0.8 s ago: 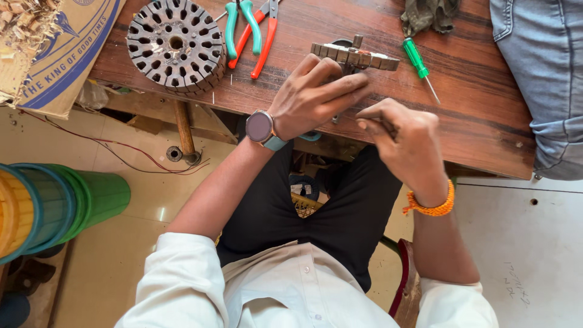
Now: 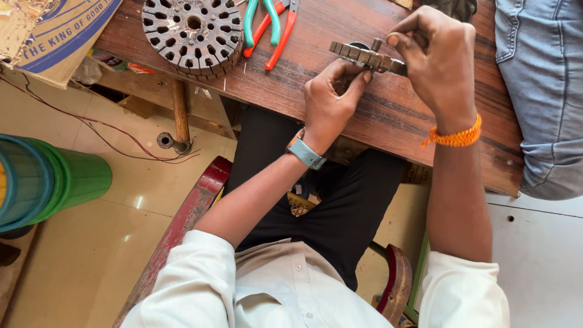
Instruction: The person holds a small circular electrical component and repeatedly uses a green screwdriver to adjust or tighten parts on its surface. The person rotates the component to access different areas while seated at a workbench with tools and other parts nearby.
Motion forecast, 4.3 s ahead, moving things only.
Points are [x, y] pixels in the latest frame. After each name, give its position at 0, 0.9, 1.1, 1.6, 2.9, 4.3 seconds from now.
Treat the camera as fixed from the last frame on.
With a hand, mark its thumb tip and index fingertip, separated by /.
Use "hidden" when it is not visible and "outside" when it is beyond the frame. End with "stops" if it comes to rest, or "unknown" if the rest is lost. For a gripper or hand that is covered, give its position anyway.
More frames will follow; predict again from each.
left hand: [367, 73]/[364, 72] [377, 79]/[392, 52] [375, 79]/[391, 53] [349, 113]/[368, 98] [371, 71]/[370, 54] [365, 100]/[361, 92]
right hand: [397, 36]/[398, 37] [410, 69]/[413, 71] [396, 80]/[399, 82] [366, 131]/[368, 129] [413, 15]/[416, 13] [392, 124]/[394, 122]

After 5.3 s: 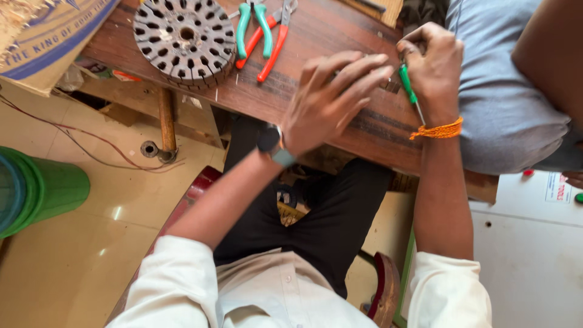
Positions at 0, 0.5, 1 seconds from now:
right hand: [404, 41]/[405, 39] [409, 89]/[412, 92] [391, 97]/[394, 99]

